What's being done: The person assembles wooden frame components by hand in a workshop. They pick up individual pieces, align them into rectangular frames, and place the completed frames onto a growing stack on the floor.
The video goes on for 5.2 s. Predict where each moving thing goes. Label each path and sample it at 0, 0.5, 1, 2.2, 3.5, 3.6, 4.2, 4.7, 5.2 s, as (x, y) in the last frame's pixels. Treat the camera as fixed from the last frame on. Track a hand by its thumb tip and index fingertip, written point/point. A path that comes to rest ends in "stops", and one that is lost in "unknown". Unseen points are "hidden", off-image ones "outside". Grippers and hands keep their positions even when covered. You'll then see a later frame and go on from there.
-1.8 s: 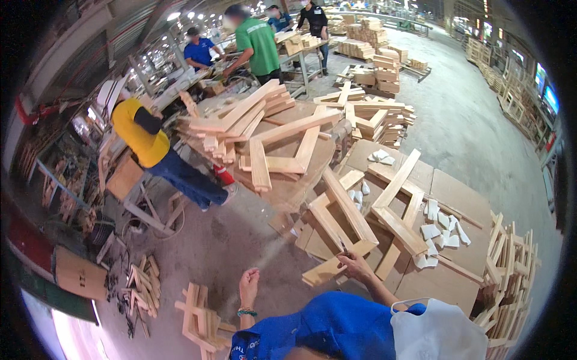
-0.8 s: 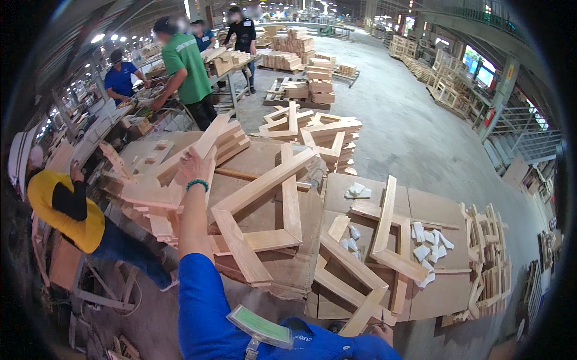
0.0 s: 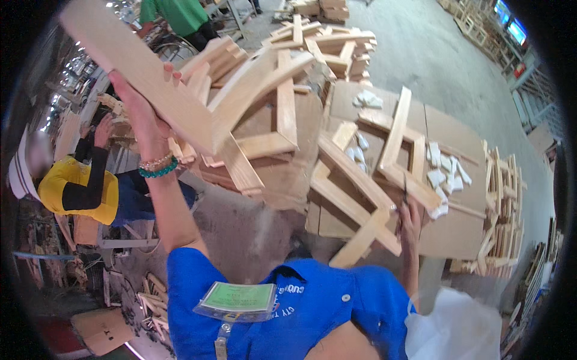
small metal scraper knife: (405, 191) (359, 202) (452, 235) (486, 243) (494, 186) (485, 201) (424, 222) (416, 216) (438, 206)
L-shaped wooden frame piece: (153, 81) (303, 141) (461, 172) (390, 155) (428, 204) (426, 194) (423, 181) (426, 174) (422, 219)
left hand: (115, 74)/(159, 60) (255, 116)/(299, 115) (432, 195)/(427, 162) (339, 118)/(365, 120) (381, 227)/(373, 206) (395, 223)/(381, 206) (409, 191)/(399, 196) (398, 196)/(397, 191) (230, 141)/(237, 142)
right hand: (404, 204)/(400, 202) (377, 218)/(374, 207) (456, 248)/(448, 237) (470, 237)/(461, 234) (481, 182)/(476, 176) (471, 194)/(466, 191) (415, 221)/(410, 220) (404, 219)/(415, 205) (428, 207)/(427, 208)

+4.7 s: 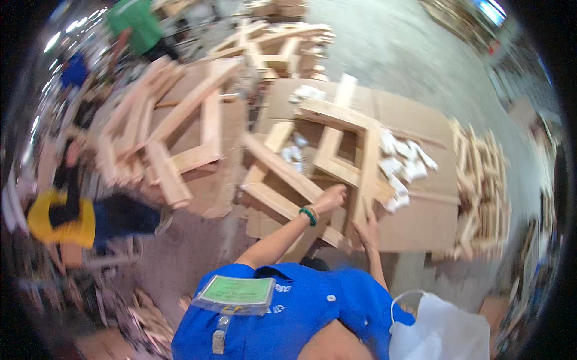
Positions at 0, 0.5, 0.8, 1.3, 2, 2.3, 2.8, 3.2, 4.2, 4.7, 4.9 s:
small metal scraper knife: (367, 216) (394, 205) (384, 199) (359, 185) (285, 147) (243, 146) (246, 163) (323, 165) (398, 236) (422, 218) (387, 189)
L-shaped wooden frame piece: (368, 171) (362, 233) stops
L-shaped wooden frame piece: hidden (122, 108) (122, 108) (120, 108) (241, 121) (292, 148) (294, 156) (281, 128) (279, 133) (340, 186) (351, 162)
left hand: (344, 196)/(345, 190) (163, 155)/(171, 156) (101, 168)/(103, 174) (109, 152)/(117, 150) (171, 201)/(182, 179) (200, 228)/(219, 207) (211, 243)/(226, 217) (224, 243)/(214, 203) (216, 234)/(205, 201) (257, 237)/(267, 213) (272, 212)/(282, 196)
right hand: (352, 220)/(367, 204) (381, 206)/(381, 207) (365, 215)/(364, 217) (341, 215)/(340, 216) (308, 172)/(299, 160) (281, 159)/(265, 147) (282, 172)/(270, 165) (352, 194)/(345, 178) (403, 249)/(398, 235) (402, 219)/(394, 214) (372, 199)/(360, 195)

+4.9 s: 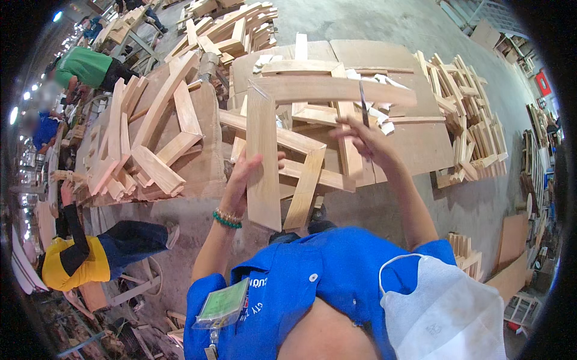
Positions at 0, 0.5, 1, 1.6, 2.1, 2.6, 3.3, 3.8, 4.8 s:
small metal scraper knife: (364, 106) (326, 49) (301, 54) (305, 59) (354, 101) (360, 153) (285, 114) (223, 172) (236, 156)
L-shaped wooden frame piece: (320, 89) (305, 68) (302, 73) (304, 78) stops
L-shaped wooden frame piece: (115, 124) (115, 124) (115, 124) (115, 124) (115, 124) (118, 117) (59, 171) (135, 164) (154, 145)
left hand: (261, 155)/(267, 142) (296, 148)/(302, 139) (269, 193)/(274, 182) (237, 208)/(243, 199) (142, 152)/(141, 153) (125, 124)/(112, 129) (45, 185)/(56, 151) (111, 174)/(125, 134) (131, 161)/(154, 120)
right hand: (353, 117)/(342, 122) (309, 49)/(312, 66) (292, 63)/(300, 70) (301, 64)/(313, 70) (342, 106)/(344, 119) (352, 156)/(350, 163) (298, 126)/(292, 123) (261, 177)/(241, 167) (278, 161)/(258, 152)

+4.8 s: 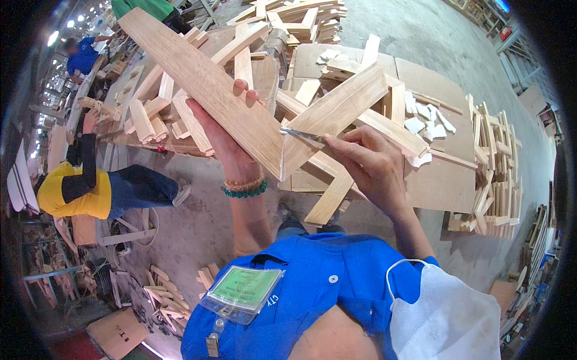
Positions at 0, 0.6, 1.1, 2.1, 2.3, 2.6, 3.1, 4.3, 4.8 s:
small metal scraper knife: (305, 136) (317, 176) (407, 120) (448, 177) (443, 182) (435, 189) (397, 209) (396, 159) (409, 163)
L-shaped wooden frame piece: (216, 97) (224, 93) (284, 90) (331, 80) (399, 109) (357, 179) (356, 171) (404, 123) (404, 122)
left hand: (187, 106)/(223, 73) (191, 100)/(229, 69) (281, 84)/(283, 82) (341, 76)/(321, 60) (391, 149)/(385, 108) (364, 191)/(384, 169) (355, 186)/(376, 173) (392, 197)/(383, 176) (358, 144)/(358, 132)
right hand: (342, 154)/(329, 139) (353, 184)/(343, 176) (420, 150)/(420, 131) (434, 176)/(430, 176) (454, 181)/(452, 177) (436, 188)/(437, 177) (402, 217)/(410, 187) (383, 160)/(393, 153) (399, 163)/(408, 153)

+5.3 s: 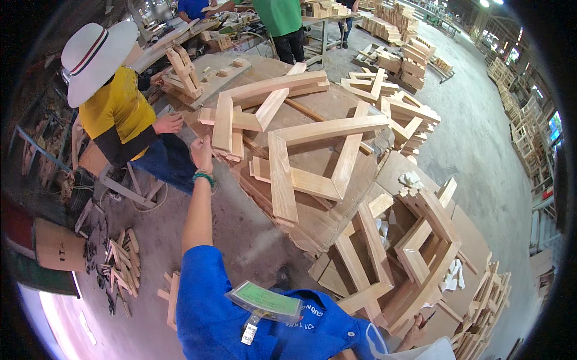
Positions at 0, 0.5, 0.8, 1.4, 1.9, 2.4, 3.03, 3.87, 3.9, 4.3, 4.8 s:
small metal scraper knife: (427, 319) (421, 313) (416, 309) (426, 309) (447, 268) (423, 241) (476, 309) (463, 341) (478, 346) (427, 326) (476, 291)
L-shaped wooden frame piece: (259, 88) (270, 88) (287, 68) (422, 186) (438, 227) (443, 232) (462, 198) (438, 194) (442, 198) (431, 297) (465, 273)
left hand: (221, 134)/(219, 138) (238, 128)/(245, 131) (248, 168)/(265, 160) (345, 263)/(360, 254) (363, 288)/(375, 277) (363, 297)/(377, 279) (375, 262)/(416, 266) (366, 270)/(378, 244) (366, 270)/(377, 244) (373, 309)/(382, 288) (408, 300)/(415, 279)
right hand: (422, 319)/(423, 317) (412, 299)/(411, 295) (409, 300)/(408, 296) (415, 307)/(414, 303) (443, 290)/(451, 273) (430, 269)/(430, 254) (470, 327)/(478, 317) (465, 346)/(476, 335) (465, 343)/(477, 333) (421, 333)/(450, 311) (470, 283)/(459, 285)

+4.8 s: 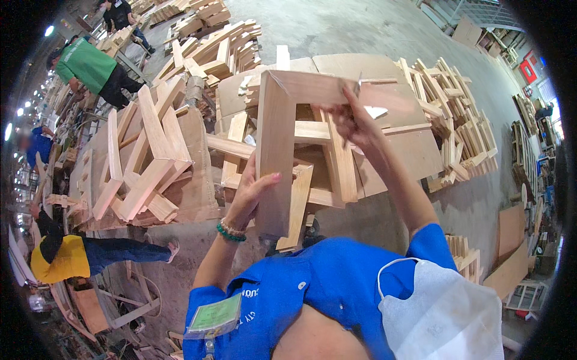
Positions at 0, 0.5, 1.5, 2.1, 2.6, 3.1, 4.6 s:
small metal scraper knife: (358, 88) (314, 54) (295, 78) (335, 144) (305, 163) (236, 153) (234, 213)
L-shaped wooden frame piece: (325, 90) (304, 70) (278, 98) (282, 91) stops
L-shaped wooden frame piece: (155, 130) (155, 130) (155, 130) (155, 130) (149, 129) (171, 164) (149, 177)
left hand: (275, 170)/(274, 147) (250, 200)/(258, 188) (185, 210)/(192, 212) (152, 143)/(148, 145) (163, 127)/(166, 127) (173, 152)/(173, 154) (147, 153)/(147, 164)
right hand: (340, 90)/(333, 103) (298, 56)/(310, 69) (294, 92)/(302, 93) (319, 156)/(319, 156) (310, 177)/(307, 174) (256, 171)/(245, 157) (272, 215)/(254, 213)

